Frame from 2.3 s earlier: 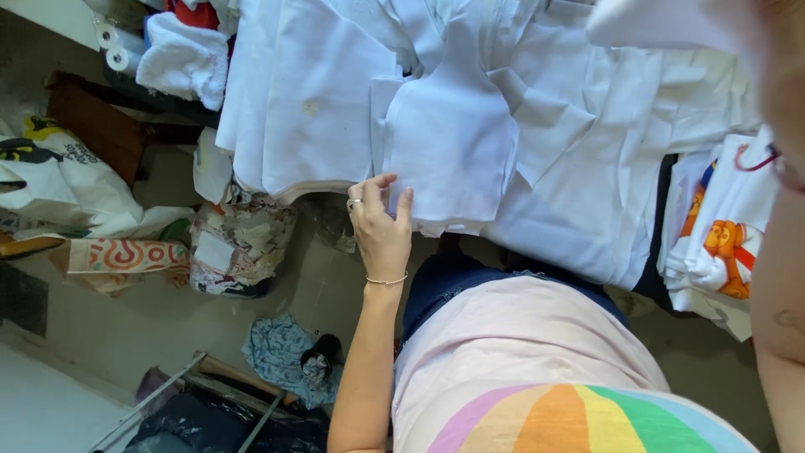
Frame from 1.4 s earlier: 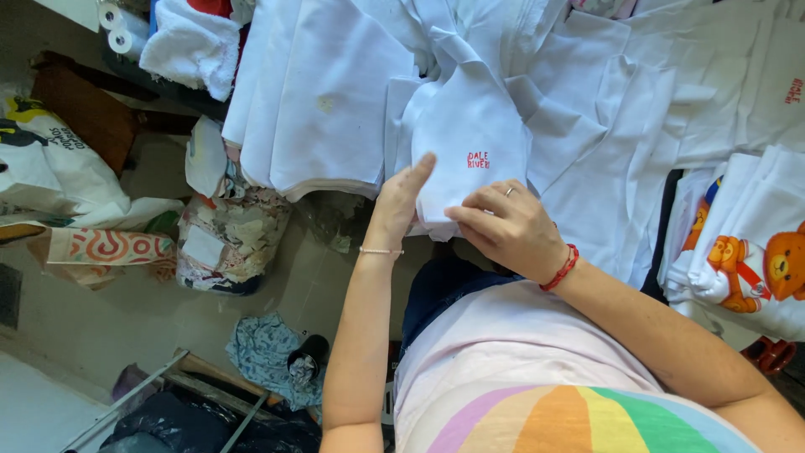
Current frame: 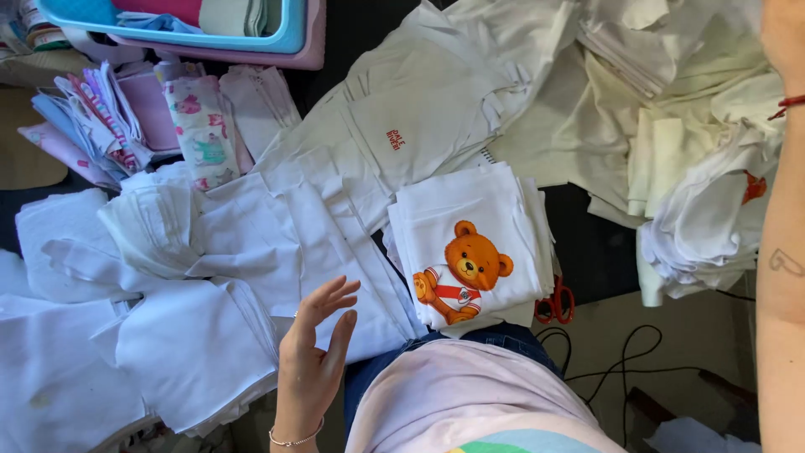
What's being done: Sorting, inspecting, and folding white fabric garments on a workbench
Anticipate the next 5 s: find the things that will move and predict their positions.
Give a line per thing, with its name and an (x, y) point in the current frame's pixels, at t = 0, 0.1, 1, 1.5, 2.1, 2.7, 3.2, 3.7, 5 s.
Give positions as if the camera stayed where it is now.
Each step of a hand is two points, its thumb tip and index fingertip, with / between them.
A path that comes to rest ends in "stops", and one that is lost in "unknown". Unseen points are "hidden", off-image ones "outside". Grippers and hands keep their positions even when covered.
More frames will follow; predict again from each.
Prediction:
white fabric piece with red lettering: (413, 120) (413, 120) (408, 112) (319, 199) (178, 338) hidden hidden (185, 338) (497, 205)
left hand: (352, 317)/(345, 284) (357, 325)/(353, 292) (185, 415)/(165, 409) (160, 418)/(147, 420) (151, 432)/(146, 440) (213, 382)/(213, 383) (226, 366)/(227, 359) (228, 369)/(230, 359) (376, 315)/(400, 312)

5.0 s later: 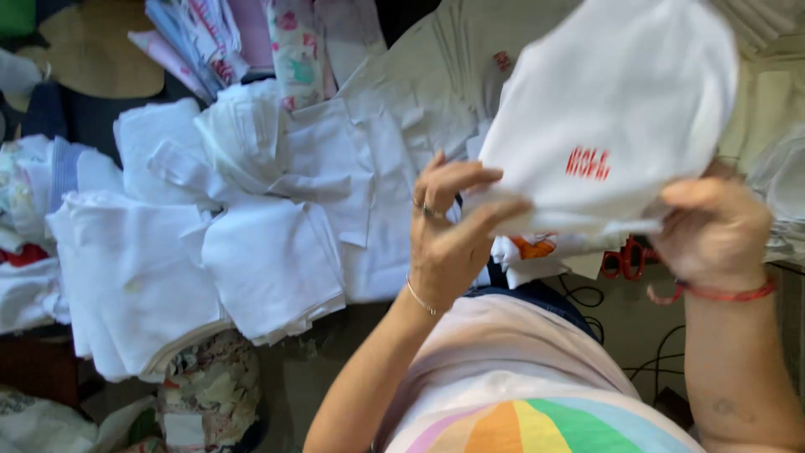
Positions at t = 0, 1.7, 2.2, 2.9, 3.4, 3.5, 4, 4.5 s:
white fabric piece with red lettering: (506, 53) (517, 47) (513, 20) (252, 140) (210, 256) (182, 242) (215, 268) (303, 267)
left hand: (488, 206)/(521, 197) (474, 81)/(460, 72) (513, 78)/(511, 64) (226, 319)/(214, 319) (220, 319)/(220, 325) (218, 318)/(225, 323) (223, 307)/(237, 310) (267, 313)/(256, 272)
right hand: (659, 189)/(641, 120) outside/(751, 1) (505, 41)/(506, 48) (233, 167)/(226, 157) (232, 298)/(228, 293) (192, 269)/(188, 269) (229, 350)/(210, 346) (341, 242)/(333, 188)

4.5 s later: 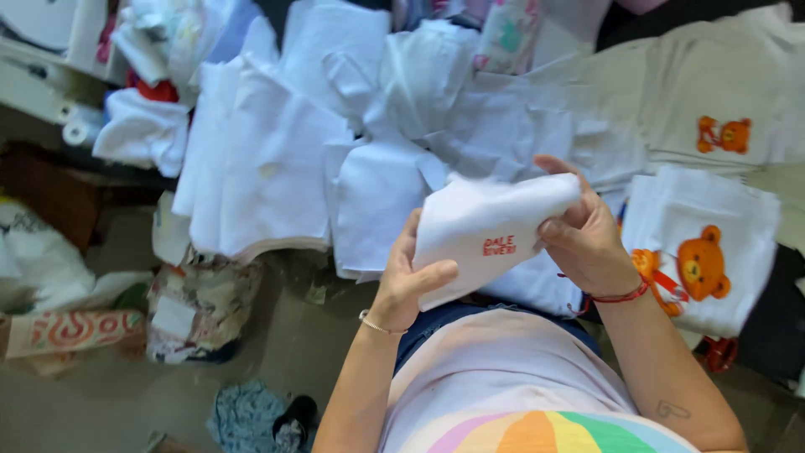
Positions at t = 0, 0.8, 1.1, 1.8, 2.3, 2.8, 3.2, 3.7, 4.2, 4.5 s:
white fabric piece with red lettering: (493, 233) outside hidden hidden hidden hidden hidden hidden hidden hidden
stack of plain white rounded fabric pieces: (381, 204) (381, 204) (381, 204) (400, 198) (389, 186) (413, 200) (410, 194) (471, 209) (409, 195) (367, 277)
left hand: (457, 264)/(446, 218) (700, 269)/(722, 254) (584, 283)/(602, 259) (374, 239)/(347, 234) (382, 258)/(375, 233) (334, 236)/(339, 219) (393, 215)/(384, 169) (453, 281)/(463, 244) (384, 231)/(390, 222) (314, 289)/(305, 278)
right hand: (542, 226)/(540, 169) outside unknown

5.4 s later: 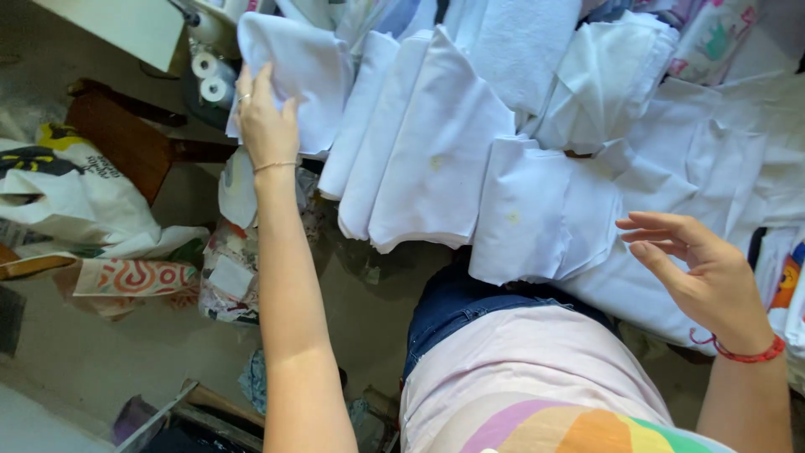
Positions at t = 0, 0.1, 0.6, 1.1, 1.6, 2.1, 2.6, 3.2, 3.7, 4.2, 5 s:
stack of plain white rounded fabric pieces: (299, 78) (289, 75) (275, 86) stops
stack of white fabric cuts with yellow mark: (543, 211) (543, 211) (554, 213) (570, 222) (690, 254) (701, 231) (700, 233) (678, 235) (646, 255) (667, 218) (685, 221)
left hand: (294, 101)/(270, 65) (293, 105)/(276, 69) (515, 224)/(488, 206) (594, 261)/(535, 229) (671, 272)/(647, 219) (668, 259)/(671, 214) (625, 242)/(639, 217) (600, 243)/(607, 241) (556, 242)/(539, 209) (557, 220)/(529, 218) (707, 288)/(720, 293)
right hand: (633, 251)/(629, 221) (629, 243)/(624, 219) (614, 236)/(626, 221) (600, 246)/(600, 222) (706, 285)/(696, 250) (727, 269)/(722, 254) (743, 261)/(761, 252) (758, 257)/(766, 239) (660, 301)/(660, 291) (752, 262)/(804, 231) (721, 243)/(708, 232)

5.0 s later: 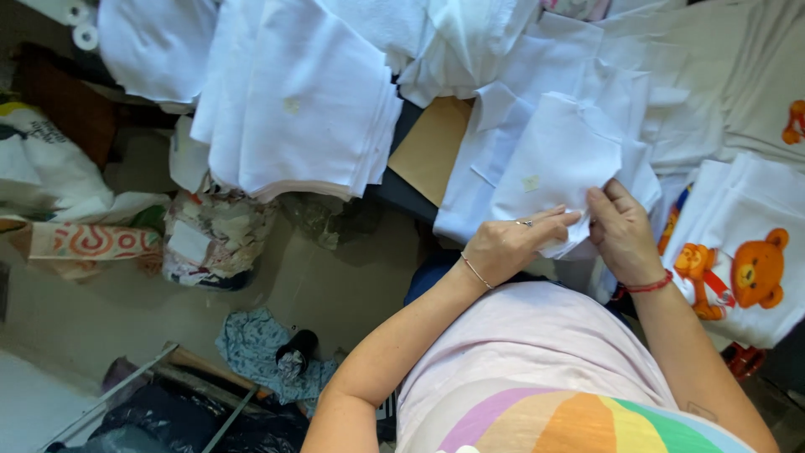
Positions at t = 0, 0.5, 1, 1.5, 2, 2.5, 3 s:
stack of fabric with red-and-white bear print: (740, 252) (740, 252) (740, 252) (737, 245) (761, 226) outside outside
stack of fabric with blue bear print: (673, 216) (673, 216) (673, 216) (673, 216) (673, 216) (795, 255) outside
left hand: (549, 232)/(557, 236) (491, 187)/(506, 174) (550, 185)/(574, 150) (638, 251)/(665, 244) (709, 255)/(734, 232) (708, 240)/(686, 218) outside
right hand: (593, 192)/(584, 181) (547, 196)/(555, 162) (646, 254)/(704, 214) (674, 293)/(751, 246) outside outside outside

